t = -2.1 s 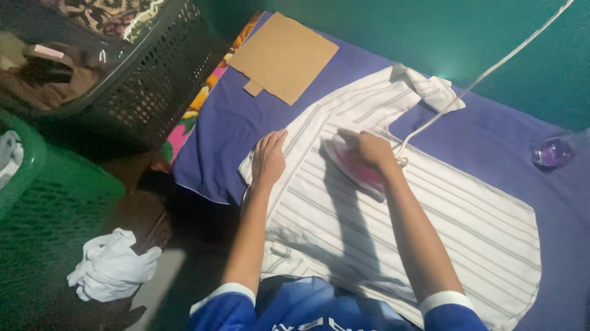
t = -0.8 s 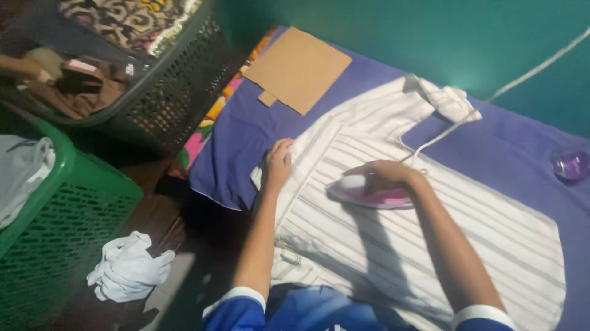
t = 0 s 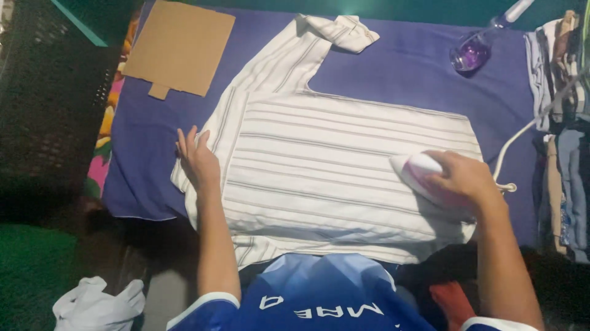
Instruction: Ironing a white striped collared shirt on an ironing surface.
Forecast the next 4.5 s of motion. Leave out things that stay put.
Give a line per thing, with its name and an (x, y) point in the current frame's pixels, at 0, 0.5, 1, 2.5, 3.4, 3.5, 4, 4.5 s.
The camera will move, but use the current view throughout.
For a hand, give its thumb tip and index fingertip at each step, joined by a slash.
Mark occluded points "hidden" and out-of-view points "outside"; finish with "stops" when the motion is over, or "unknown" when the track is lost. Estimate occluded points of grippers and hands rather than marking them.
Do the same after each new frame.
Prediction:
pink and white iron: (435, 183) (398, 166) (480, 180) (302, 154) (373, 149) (401, 152) (519, 120) (548, 137)
left hand: (210, 144)/(212, 134) (268, 145)/(256, 125) (265, 142)/(250, 126) (197, 247)/(192, 246) (197, 243)/(178, 243) (203, 239)/(188, 242) (223, 247)/(209, 268) (215, 249)/(222, 251)
right hand: (430, 179)/(430, 154) (390, 155)/(391, 134) (485, 154)/(501, 150) (285, 148)/(287, 144) (365, 144)/(364, 122) (393, 145)/(399, 123) (533, 121)/(573, 110) (542, 148)/outside

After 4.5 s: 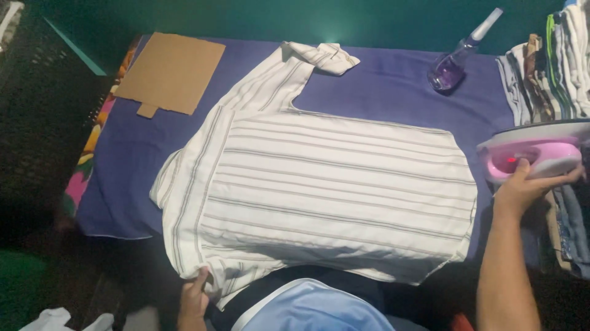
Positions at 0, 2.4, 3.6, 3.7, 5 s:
pink and white iron: (533, 154) (520, 140) stops
white striped collared shirt: (323, 188) (324, 5) (324, 150) stops
left hand: (203, 269)/(211, 272) (62, 12)/outside (190, 219)/(181, 210) (182, 195)/(180, 199) (196, 163)/(174, 152)

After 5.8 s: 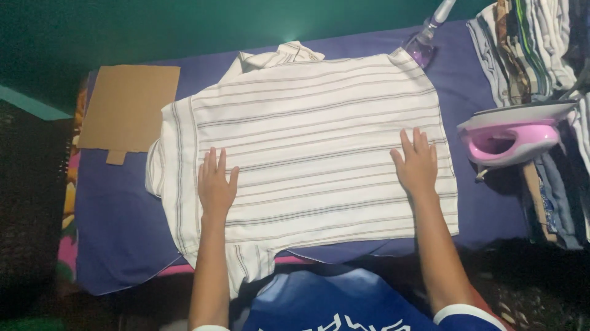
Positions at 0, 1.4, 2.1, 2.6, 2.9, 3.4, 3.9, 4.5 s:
pink and white iron: (513, 134) (513, 134) (505, 146) (487, 126) (387, 147) (355, 189) (425, 172) (352, 181)
left hand: (238, 168)/(224, 151) (248, 225)/(228, 206) (287, 225)/(273, 198) (302, 211)/(295, 193) (300, 155)/(299, 136) (284, 147)/(290, 136) (286, 147)/(291, 135) (276, 146)/(285, 137)
right hand: (391, 151)/(402, 133) (418, 196)/(431, 176) (490, 166)/(530, 168) (504, 138)/(521, 118) (406, 149)/(398, 119) (363, 192)/(354, 181) (427, 164)/(428, 142) (356, 164)/(361, 151)

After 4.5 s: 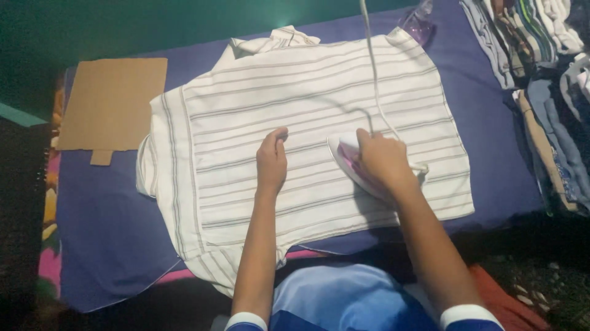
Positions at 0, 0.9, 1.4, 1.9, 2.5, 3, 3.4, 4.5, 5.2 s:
pink and white iron: (363, 165) (434, 161) (366, 156) (426, 143) (389, 155) (354, 154) (367, 184) (387, 155) (453, 196)
left hand: (279, 140)/(286, 131) (285, 142)/(289, 131) (285, 140)/(291, 132) (288, 139)/(292, 132) (289, 139)/(292, 132) (286, 138)/(290, 131) (285, 140)/(290, 132) (295, 147)/(297, 137) (279, 151)/(282, 139)
right hand: (359, 154)/(363, 142) (431, 141)/(449, 132) (361, 147)/(367, 132) (423, 124)/(440, 116) (382, 141)/(397, 132) (345, 143)/(358, 131) (361, 172)/(376, 163) (382, 140)/(398, 131) (450, 198)/(448, 169)

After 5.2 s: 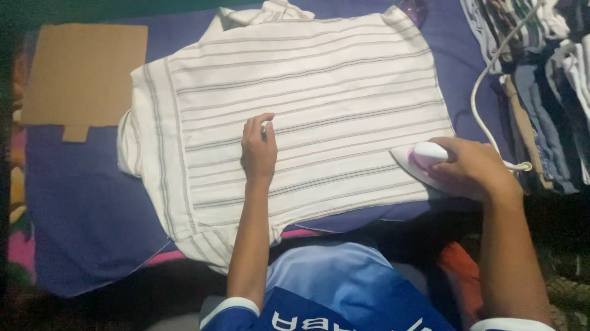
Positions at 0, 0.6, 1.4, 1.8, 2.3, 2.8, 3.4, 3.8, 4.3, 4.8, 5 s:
pink and white iron: (441, 169) (293, 187) (238, 199) (225, 193) (224, 192) (226, 182) (354, 167) (355, 199) (393, 194) (483, 183) (414, 174)
white striped collared shirt: (297, 123) (297, 123) (287, 142) (295, 137) (286, 136) (284, 140) (300, 135) (301, 136) (318, 129) (324, 130) (329, 122)
left hand: (268, 131)/(270, 118) (189, 282)/(183, 275) (157, 257)/(153, 260) (147, 204)/(144, 212) (136, 205)/(137, 213) (133, 207)/(135, 214) (145, 204)/(142, 209) (152, 205)/(149, 210) (165, 202)/(158, 206) (181, 196)/(158, 187) (261, 154)/(245, 128)
right hand: (438, 172)/(435, 143) (268, 191)/(288, 175) (229, 193)/(219, 173) (217, 189)/(205, 170) (213, 185)/(213, 173) (205, 167)/(213, 165) (341, 156)/(345, 137) (338, 206)/(337, 182) (373, 191)/(378, 172) (468, 161)/(482, 153) (409, 162)/(414, 142)

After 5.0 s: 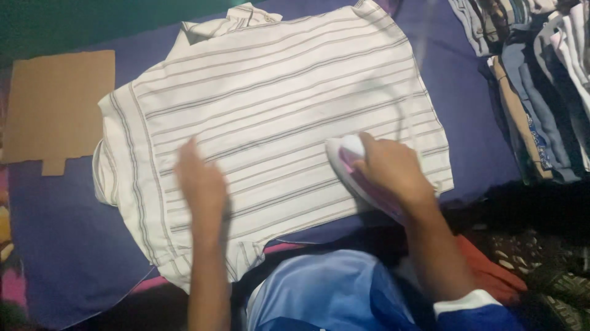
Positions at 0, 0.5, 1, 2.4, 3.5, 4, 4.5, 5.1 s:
pink and white iron: (367, 175) (411, 140) (448, 163) (242, 214) (245, 210) (212, 196) (189, 226) (176, 236)
white striped collared shirt: (277, 127) (277, 127) (277, 127) (270, 142) (271, 143) (281, 131) (242, 158) (231, 162)
left hand: (209, 167)/(187, 143) (280, 149)/(268, 125) (289, 158)/(277, 129) (202, 293)/(205, 290) (207, 318)/(199, 306) outside (160, 299)/(173, 302) (149, 303)/(161, 308)
right hand: (360, 163)/(365, 142) (404, 112)/(425, 109) (438, 156)/(442, 128) (235, 216)/(217, 197) (237, 213)/(221, 189) (197, 189)/(181, 173) (165, 214)/(178, 211) (155, 224)/(168, 221)

